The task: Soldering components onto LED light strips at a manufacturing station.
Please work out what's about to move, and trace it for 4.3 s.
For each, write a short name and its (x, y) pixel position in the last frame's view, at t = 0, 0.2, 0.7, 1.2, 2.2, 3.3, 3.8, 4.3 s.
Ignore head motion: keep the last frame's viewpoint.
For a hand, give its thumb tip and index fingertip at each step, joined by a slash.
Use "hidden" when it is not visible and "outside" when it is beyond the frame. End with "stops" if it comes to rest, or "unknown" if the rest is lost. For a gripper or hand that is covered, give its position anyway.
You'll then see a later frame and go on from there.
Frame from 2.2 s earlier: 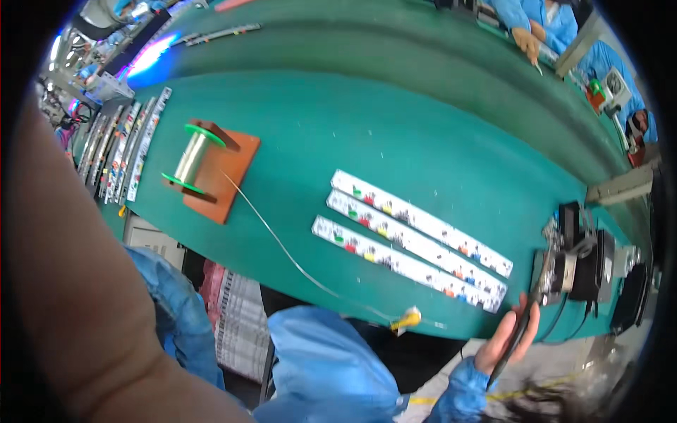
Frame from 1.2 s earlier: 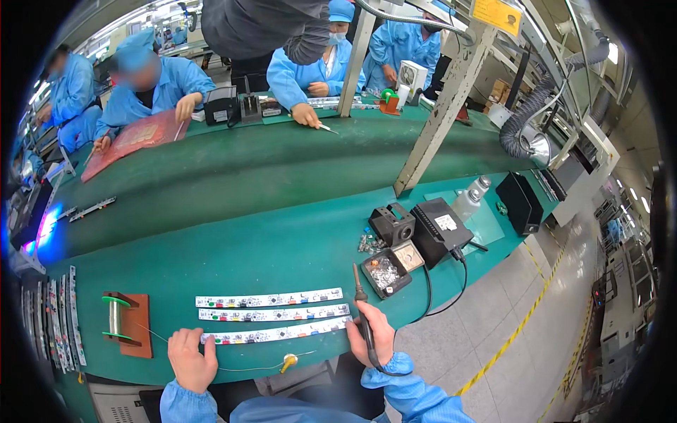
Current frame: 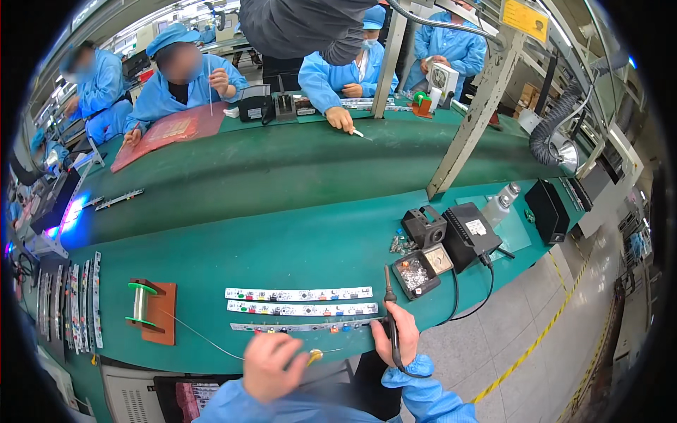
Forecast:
soldering iron: (391, 315) (390, 316) (368, 344) (417, 337) (400, 313) (411, 320) (408, 326) (398, 317)
solder wire: (235, 356) (241, 358) (247, 362) (243, 370) stops
white LED strip board: (307, 327) (307, 327) (307, 327) (307, 327) (304, 334) (293, 332) (293, 332) (301, 332)
left hand: (302, 356)/(298, 347) (333, 363)/(332, 356) (347, 372)/(348, 369) (329, 366)/(330, 364) (240, 330)/(236, 323) (224, 330)/(224, 321) (229, 335)/(228, 323) (228, 337)/(225, 326)
right hand: (378, 323)/(390, 304) (376, 323)/(390, 303) (358, 360)/(365, 339) (403, 343)/(418, 327) (385, 323)/(395, 300) (402, 320)/(411, 300) (394, 328)/(403, 303) (383, 330)/(392, 307)

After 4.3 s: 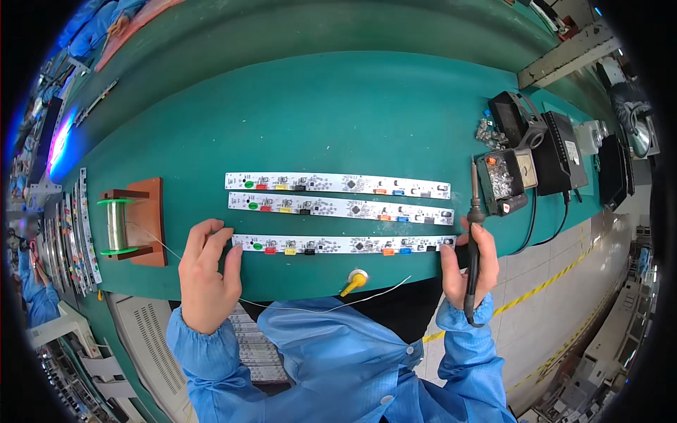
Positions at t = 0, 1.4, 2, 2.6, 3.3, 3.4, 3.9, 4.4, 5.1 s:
soldering iron: (475, 238) (494, 246) (494, 237) (490, 242) (506, 248) (501, 240) (506, 239) (484, 230) (481, 242)
white LED strip board: (343, 245) (342, 261) (345, 260) (347, 265) (365, 230) (324, 110) (325, 40) (277, 13) (277, 13)
white LED strip board: (342, 208) (342, 208) (342, 208) (342, 208) (342, 208) (342, 208) (342, 208) (342, 208) (345, 235)
left hand: (233, 248)/(229, 233) (235, 280)/(226, 257) (237, 290)/(226, 278) (225, 287)/(221, 276) (172, 220)/(179, 215) (161, 137)/(171, 138) (178, 74)/(187, 75) (231, 91)/(231, 82) (237, 240)/(234, 241)
right hand: (449, 248)/(473, 224) (471, 256)/(498, 243) (473, 247)/(498, 227) (466, 255)/(495, 232) (487, 258)/(511, 230) (483, 251)/(507, 225) (495, 254)/(506, 225) (465, 226)/(482, 201) (453, 242)/(475, 222)

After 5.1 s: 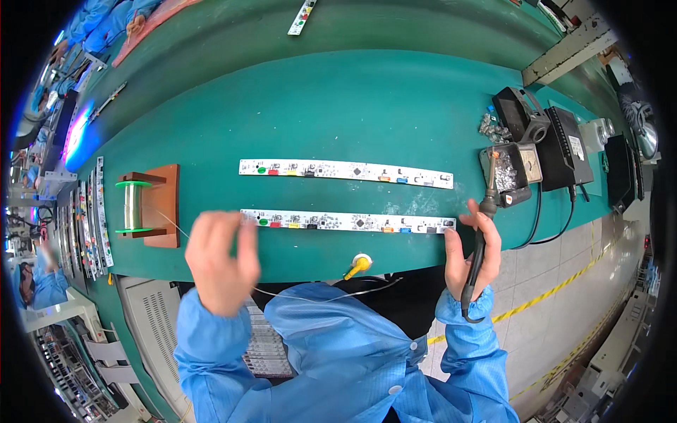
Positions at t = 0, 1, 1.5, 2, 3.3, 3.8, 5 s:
soldering iron: (482, 233) (487, 234) (488, 232) (474, 238) (496, 239) (485, 227) (497, 228)
solder wire: (273, 295) (228, 295) (265, 258) (255, 270) (271, 261) stops
left hand: (246, 223)/(243, 224) (347, 322)/(352, 311) (409, 283)/(415, 261) (365, 294)/(368, 283) (228, 235)/(223, 210) (220, 224)/(219, 211) (227, 237)/(222, 220)
right hand: (455, 233)/(476, 212) (463, 234)/(486, 209) (467, 224)/(489, 201) (450, 233)/(469, 209) (464, 236)/(492, 227) (453, 240)/(481, 224) (471, 236)/(493, 216)

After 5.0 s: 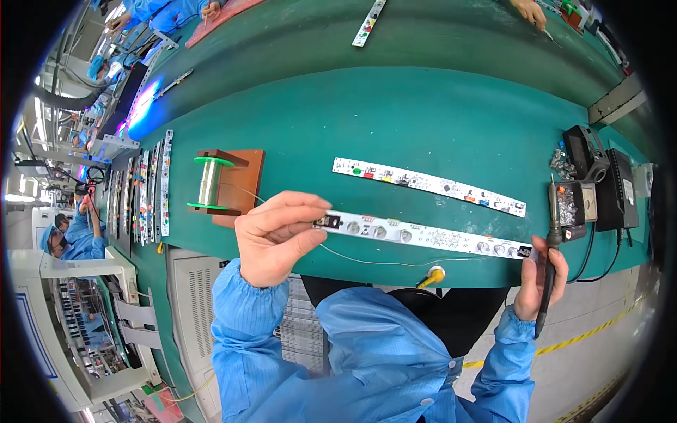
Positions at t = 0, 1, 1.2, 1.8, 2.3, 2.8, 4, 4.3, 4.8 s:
soldering iron: (552, 259) (541, 250) (530, 231) (540, 268) (540, 259) (553, 260) stops
white LED strip board: (428, 237) (364, 25) stops
white LED strip board: (434, 184) (434, 184) (430, 187) (434, 228) (434, 228) (435, 230) (432, 244) (432, 238) (415, 38)
left hand: (319, 230)/(319, 214) (345, 144)/(343, 120) (340, 191)/(344, 168) (419, 275)/(435, 259) (411, 258)/(422, 245) (325, 217)/(318, 207) (319, 242)/(321, 228) (329, 246)/(330, 227) (352, 58)/(358, 61)
right hand: (529, 264)/(551, 248) (521, 251)/(540, 229) (513, 238)/(529, 212) (520, 267)/(539, 249) (524, 261)/(539, 240) (526, 260)/(552, 248) (531, 264)/(553, 250) (535, 260)/(555, 244) (544, 252)/(561, 235)

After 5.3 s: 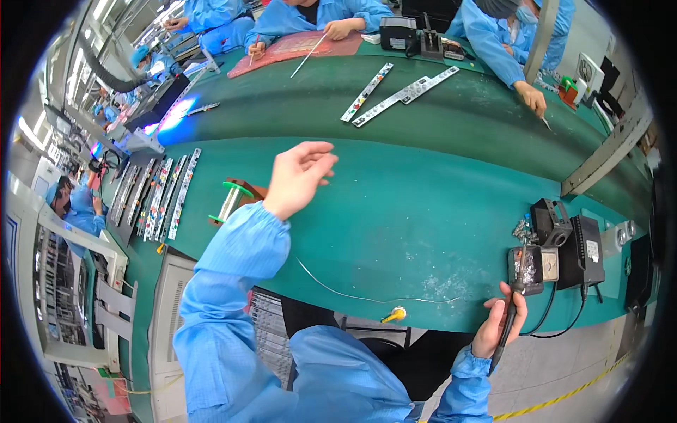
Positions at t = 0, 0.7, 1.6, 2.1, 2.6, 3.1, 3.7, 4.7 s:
soldering iron: (513, 309) (521, 294) (523, 297) (514, 312) stops
white LED strip board: hidden hidden (179, 182) (202, 136) (417, 231) (419, 218) (426, 195) (397, 171)
white LED strip board: hidden hidden hidden hidden (414, 236) (413, 224) (405, 218) (405, 218)
white LED strip board: hidden hidden hidden hidden (418, 243) (410, 232) (404, 234) (404, 234)
white LED strip board: (183, 194) (183, 194) (187, 181) (205, 151) (424, 255) (410, 249) stops
left hand: (331, 158)/(330, 147) (183, 207)/(159, 201) (184, 207)/(176, 204) (184, 200)/(187, 176) (367, 254)/(380, 234) (374, 215)/(375, 207) (376, 190)/(386, 182) (382, 162)/(380, 159)
right hand: (500, 304)/(517, 289) (514, 291)/(527, 278) (516, 289)/(529, 276) (504, 303)/(520, 290) (500, 305)/(518, 293) unknown

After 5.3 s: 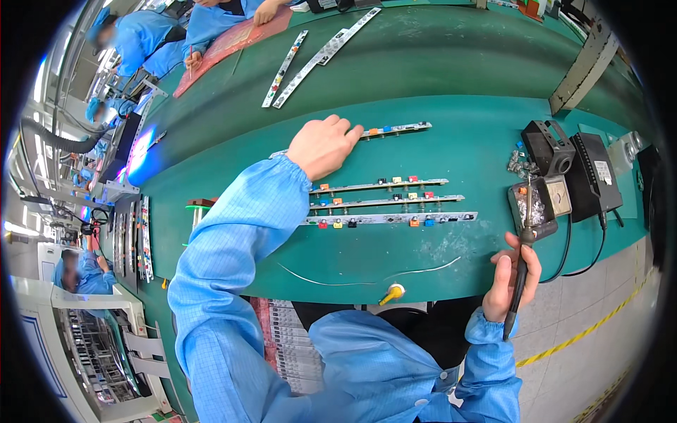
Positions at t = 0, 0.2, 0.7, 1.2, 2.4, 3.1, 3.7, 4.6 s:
white LED strip board: (360, 134) (361, 145) (354, 152) stops
white LED strip board: (370, 186) (370, 186) (370, 184) (250, 132) (328, 179) (359, 174) stops
white LED strip board: (376, 202) (376, 202) (376, 202) (376, 202) (376, 202) (376, 202) (377, 198) (337, 198)
left hand: (340, 144)/(355, 128) (347, 152)/(359, 139) (366, 190)/(365, 182) (230, 100)/(230, 111) (310, 180)/(320, 167) (353, 186)/(354, 183) (357, 201)/(360, 198) (292, 217)/(293, 212)

